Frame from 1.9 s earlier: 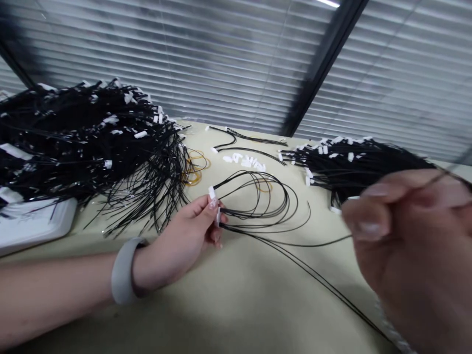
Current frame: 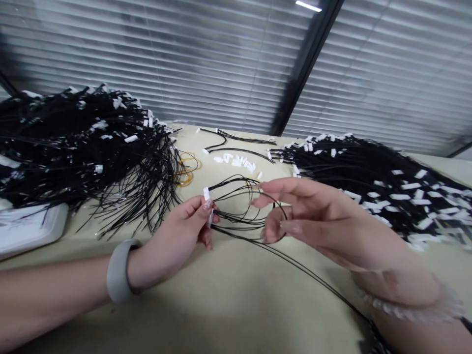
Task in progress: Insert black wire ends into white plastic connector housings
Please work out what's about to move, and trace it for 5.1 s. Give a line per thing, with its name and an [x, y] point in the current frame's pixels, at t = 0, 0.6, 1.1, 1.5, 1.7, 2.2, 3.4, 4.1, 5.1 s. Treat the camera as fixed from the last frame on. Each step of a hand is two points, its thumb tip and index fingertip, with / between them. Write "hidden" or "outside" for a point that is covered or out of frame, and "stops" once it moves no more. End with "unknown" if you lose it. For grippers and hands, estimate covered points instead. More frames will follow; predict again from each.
black wire harness with white connectors: [243, 208] [242, 207] [237, 202] [240, 203] [241, 205] [242, 206] [249, 209] [240, 224] [248, 210]
left hand: [217, 203]/[216, 215] [217, 204]/[216, 215] [214, 203]/[215, 214] [213, 203]/[217, 214] [216, 205]/[217, 218] [218, 209]/[220, 220] [221, 207]/[222, 219] [226, 217]/[226, 233] [217, 206]/[219, 219]
right hand: [287, 224]/[267, 190] [279, 202]/[275, 183] unknown

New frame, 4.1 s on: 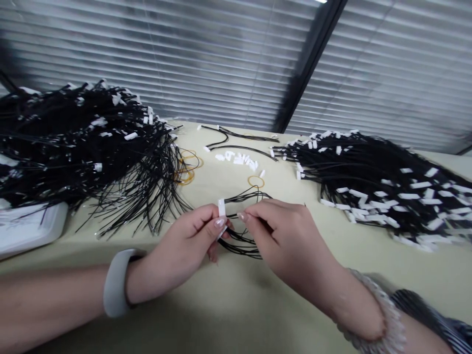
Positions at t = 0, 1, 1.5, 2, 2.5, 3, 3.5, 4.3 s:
black wire harness with white connectors: [242, 224] [250, 210] [235, 192] [241, 206] [242, 227] [241, 231] [240, 230] [243, 213]
left hand: [227, 217]/[227, 234] [218, 206]/[220, 219] [202, 199]/[205, 205] [213, 201]/[217, 213] [221, 210]/[224, 228] [225, 217]/[225, 234] [229, 218]/[224, 238] [218, 205]/[218, 220]
right hand: [248, 217]/[249, 231] [276, 197]/[275, 213] [276, 209]/[272, 215] [288, 213]/[288, 182] [253, 222]/[247, 231] [248, 221]/[241, 230] [254, 225]/[243, 227] [262, 223]/[267, 225]

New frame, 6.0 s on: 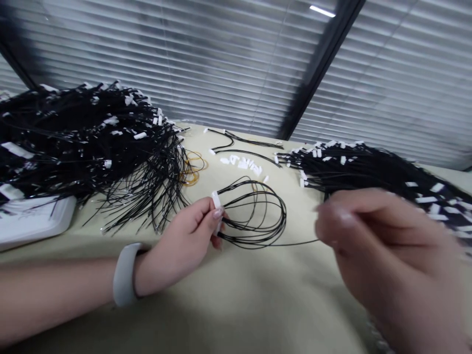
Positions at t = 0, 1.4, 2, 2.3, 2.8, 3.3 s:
black wire harness with white connectors: [251, 213] [245, 229] [243, 241] [241, 242] stops
left hand: [222, 209]/[224, 225] [226, 221]/[224, 243] [229, 229]/[227, 248] [228, 226]/[225, 247] [229, 226]/[225, 248] [229, 230]/[220, 250]
right hand: [333, 210]/[319, 216] [253, 228]/[262, 249] [246, 231]/[259, 249] [245, 230]/[250, 244] [241, 239]/[242, 255] [246, 246]/[241, 253]

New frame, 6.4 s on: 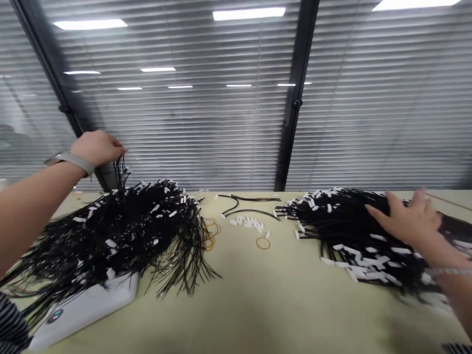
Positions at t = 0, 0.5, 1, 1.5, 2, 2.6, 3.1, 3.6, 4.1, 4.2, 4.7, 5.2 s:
black wire harness with white connector: [120, 172] [143, 151] [175, 121] [200, 160] [253, 157] [297, 144] [272, 185] [301, 183] [357, 174] [361, 176] [330, 181] [329, 186]
single black wire: hidden hidden hidden hidden [213, 248] [227, 281] [235, 273] [216, 267] [225, 275] [225, 270] [222, 264] [220, 278]
right hand: [366, 205]/[385, 194] [291, 204]/[295, 185] [214, 168]/[222, 146] [196, 153]/[195, 164] [259, 131]/[252, 136] [327, 103]/[302, 116] [286, 152]/[271, 166] [319, 160]/[301, 168] [382, 153]/[355, 161] [380, 152]/[352, 163] [347, 160]/[322, 173] [365, 159]/[332, 167]

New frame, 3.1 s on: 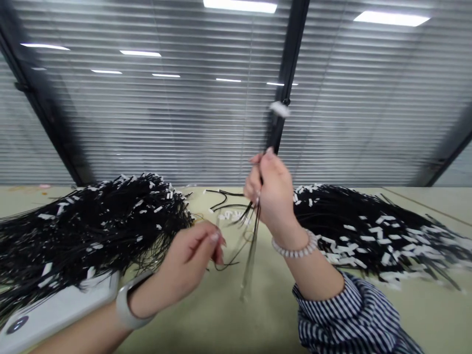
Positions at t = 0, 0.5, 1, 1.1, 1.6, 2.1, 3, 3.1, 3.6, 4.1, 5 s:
black wire harness with white connector: [263, 177] [288, 176] [338, 168] [342, 170] [315, 174] [314, 178] [235, 219] [233, 221] [233, 221] [232, 223] [238, 218]
single black wire: [225, 264] [205, 259] [214, 267] [215, 262] [212, 256] [209, 269] [195, 264] [195, 266] [189, 276] [198, 279] [190, 275]
left hand: [215, 231]/[218, 250] [215, 210]/[217, 226] [226, 225]/[225, 236] [226, 226]/[223, 237] [232, 228]/[234, 231] [234, 242]/[229, 254] [204, 217]/[208, 219] [206, 219]/[210, 221] [213, 229]/[221, 232] [207, 239]/[217, 238] [204, 225]/[209, 226]
right hand: [277, 145]/[262, 159] [305, 154]/[289, 162] [360, 149]/[337, 156] [358, 148]/[335, 157] [331, 154]/[309, 167] [347, 154]/[318, 160] [221, 240]/[221, 241] [219, 241]/[221, 243] [220, 235]/[223, 244] [216, 234]/[221, 247] [218, 234]/[226, 241]

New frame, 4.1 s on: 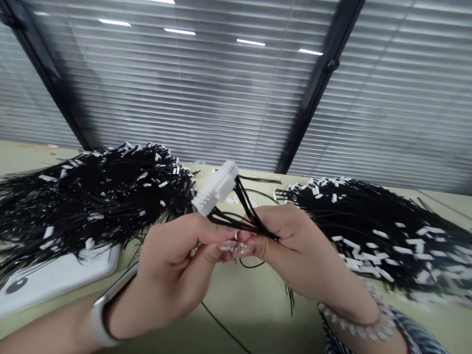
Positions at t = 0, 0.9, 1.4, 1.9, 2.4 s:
black wire harness with white connector: [258, 226] [269, 222] [366, 206] outside outside
single black wire: [204, 304] [194, 295] [191, 260] [171, 179] [212, 141]
left hand: [219, 241]/[234, 244] [217, 222]/[224, 226] [201, 191]/[199, 200] [166, 152]/[158, 159] [211, 145]/[212, 144]
right hand: [234, 241]/[240, 260] [238, 243]/[246, 251] unknown

